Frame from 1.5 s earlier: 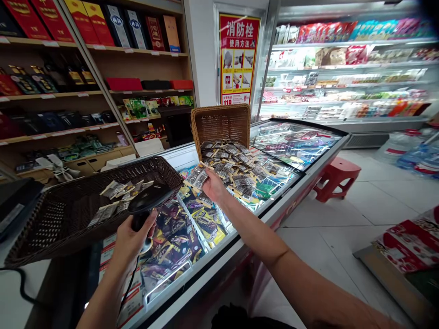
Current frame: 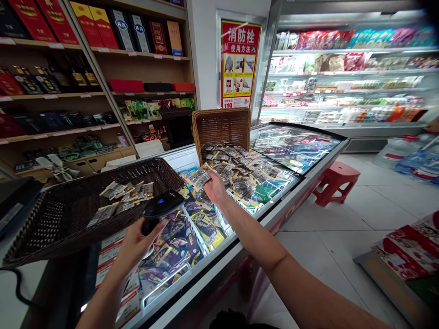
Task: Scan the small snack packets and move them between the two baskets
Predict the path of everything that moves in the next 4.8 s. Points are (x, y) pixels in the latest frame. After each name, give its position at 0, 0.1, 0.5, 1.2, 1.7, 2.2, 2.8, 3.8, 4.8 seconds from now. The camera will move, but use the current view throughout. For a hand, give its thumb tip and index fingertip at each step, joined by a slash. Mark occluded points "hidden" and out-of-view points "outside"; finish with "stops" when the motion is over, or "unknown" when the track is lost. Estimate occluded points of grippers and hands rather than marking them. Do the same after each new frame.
black handheld barcode scanner: (161, 207) (161, 206) (145, 204) (73, 210) (54, 218) (61, 218) (122, 202) (145, 203) (67, 213)
small clear snack packet: (200, 178) (201, 178) (234, 162) hidden hidden hidden hidden hidden hidden
small clear snack packet: hidden hidden hidden hidden (111, 192) (120, 183) (191, 180) (192, 180) hidden
left hand: (171, 223)/(156, 233) (169, 221)/(156, 232) (161, 215)/(150, 221) (103, 209)/(91, 219) (76, 214)/(74, 229) (85, 212)/(79, 226) (142, 212)/(132, 220) (159, 219)/(146, 227) (90, 209)/(83, 225)
right hand: (206, 171)/(208, 169) (207, 171)/(208, 169) (231, 163)/(234, 158) (211, 169)/(212, 162) (111, 194)/(121, 187) (121, 189)/(122, 182) (194, 172)/(196, 169) (196, 171)/(199, 169) (149, 183)/(154, 182)

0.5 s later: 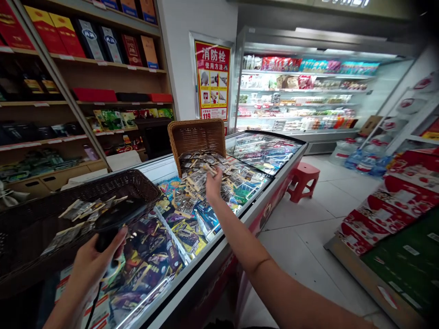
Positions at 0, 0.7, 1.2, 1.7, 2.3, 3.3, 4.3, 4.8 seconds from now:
black handheld barcode scanner: (117, 220) (22, 238) outside (4, 250) (87, 221) (116, 220) (13, 242) (25, 239)
small clear snack packet: hidden hidden (75, 213) (86, 201) (169, 191) (170, 190) hidden hidden
small clear snack packet: hidden hidden hidden hidden hidden hidden (120, 206) (102, 203)
left hand: (134, 230)/(122, 239) (63, 231)/(46, 246) (26, 241)/(22, 262) (39, 237)/(30, 256) (112, 229)/(100, 240) (132, 235)/(118, 245) (46, 234)/(34, 255) (58, 232)/(49, 252)
right hand: (208, 171)/(211, 166) (189, 178)/(190, 171) (74, 216)/(88, 206) (87, 209)/(89, 200) (172, 183)/(174, 180) (174, 181)/(177, 179) (122, 199)/(128, 197) (103, 204)/(107, 199)

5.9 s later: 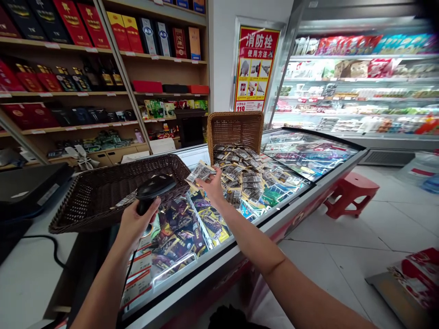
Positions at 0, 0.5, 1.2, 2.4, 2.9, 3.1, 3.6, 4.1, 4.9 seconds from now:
black handheld barcode scanner: (154, 189) (159, 193) (168, 198) (95, 190) (79, 199) (83, 200) (113, 191) (135, 188) (168, 195)
small clear snack packet: (201, 173) (192, 177) (204, 183) hidden hidden hidden hidden hidden hidden
small clear snack packet: hidden hidden hidden hidden hidden (127, 192) (200, 159) (194, 186) (204, 176)
left hand: (165, 201)/(153, 210) (167, 206)/(156, 214) (174, 212)/(161, 218) (123, 190)/(112, 201) (102, 196)/(94, 210) (106, 195)/(97, 210) (134, 192)/(125, 200) (154, 199)/(141, 206) (175, 208)/(162, 217)
right hand: (195, 179)/(208, 166) (194, 180)/(195, 174) (205, 168)/(207, 175) (210, 177)/(209, 174) unknown

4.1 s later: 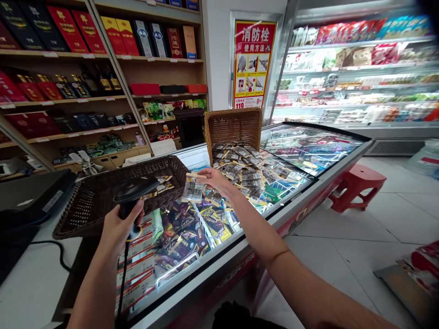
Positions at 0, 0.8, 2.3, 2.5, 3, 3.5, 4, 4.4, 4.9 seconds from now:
black handheld barcode scanner: (134, 192) (167, 197) (103, 204) (112, 203) (128, 199) (154, 194) (173, 197) (176, 199) (178, 199)
small clear snack packet: (193, 187) (203, 177) hidden hidden hidden hidden hidden hidden hidden
small clear snack packet: hidden hidden (157, 183) (156, 183) (176, 181) (200, 185) (206, 181) stops
left hand: (152, 203)/(141, 210) (174, 211)/(163, 219) (117, 199)/(117, 211) (124, 200)/(124, 212) (142, 198)/(138, 208) (164, 201)/(159, 213) (182, 209)/(171, 219) (183, 212)/(171, 220) (184, 213)/(172, 221)
right hand: (191, 184)/(197, 178) (209, 166)/(212, 169) (156, 181)/(167, 176) (155, 190)/(165, 178) (175, 172)/(183, 174) (198, 171)/(202, 177) (210, 165)/(213, 174) stops

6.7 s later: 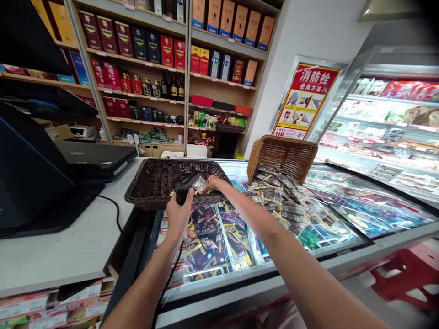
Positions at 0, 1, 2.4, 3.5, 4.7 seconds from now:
black handheld barcode scanner: (185, 186) (207, 186) (218, 196) (158, 181) (212, 191)
small clear snack packet: (200, 185) (249, 189) (246, 192) hidden hidden
small clear snack packet: hidden hidden (196, 188) hidden (259, 187)
left hand: (194, 188)/(188, 197) (218, 196)/(205, 201) (225, 210)/(209, 214) (173, 178)/(167, 191) (222, 205)/(209, 209)
right hand: (195, 184)/(206, 183) (256, 179)/(254, 183) (255, 184)/(255, 185) unknown

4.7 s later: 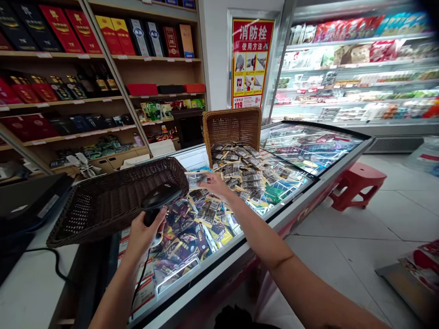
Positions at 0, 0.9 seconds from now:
black handheld barcode scanner: (158, 199) (181, 208)
small clear snack packet: (196, 180) (209, 186)
left hand: (171, 210)/(163, 218) (185, 223)/(174, 229)
right hand: (192, 185)/(196, 180) (202, 174)/(210, 176)

